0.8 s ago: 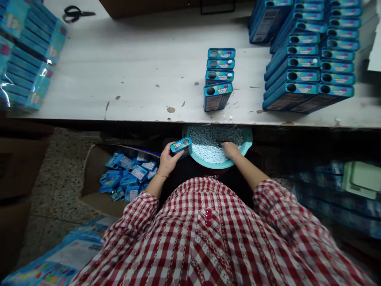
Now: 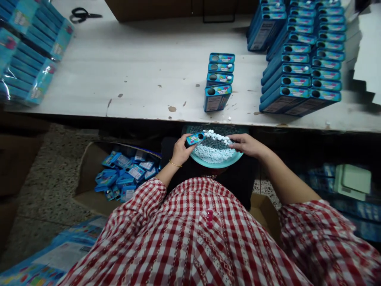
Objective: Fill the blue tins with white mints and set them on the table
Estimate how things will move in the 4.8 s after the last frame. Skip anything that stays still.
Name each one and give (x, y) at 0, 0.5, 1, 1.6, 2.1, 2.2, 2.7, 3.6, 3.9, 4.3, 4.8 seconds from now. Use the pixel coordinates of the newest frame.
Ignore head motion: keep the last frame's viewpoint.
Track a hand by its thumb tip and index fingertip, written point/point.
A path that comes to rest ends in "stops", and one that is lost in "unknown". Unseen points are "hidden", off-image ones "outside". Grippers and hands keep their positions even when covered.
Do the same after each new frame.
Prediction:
blue mint tin: (195, 139) (200, 141) (189, 138) (195, 139) (196, 140) (193, 140) (186, 138) (197, 141) (200, 144) (193, 139) (185, 139)
narrow clear scoop: (219, 139) (215, 140) (211, 144) (217, 140) (223, 136) (225, 140) (206, 143) (213, 139) (215, 142) (224, 140) (207, 144)
left hand: (196, 145)/(193, 136) (199, 146)/(198, 138) (190, 144)/(186, 136) (196, 144)/(194, 136) (195, 145)/(192, 137) (193, 145)/(190, 137) (188, 143)/(184, 136) (197, 145)/(196, 137) (198, 146)/(197, 138) (194, 145)/(191, 136) (187, 144)/(183, 137)
right hand: (228, 147)/(222, 141) (225, 142)/(222, 138) (214, 149)/(211, 144) (226, 144)/(221, 140) (232, 142)/(228, 137) (232, 147)/(229, 142) (211, 149)/(208, 145) (223, 142)/(221, 140) (223, 142)/(221, 141) (232, 145)/(229, 141) (214, 149)/(212, 144)

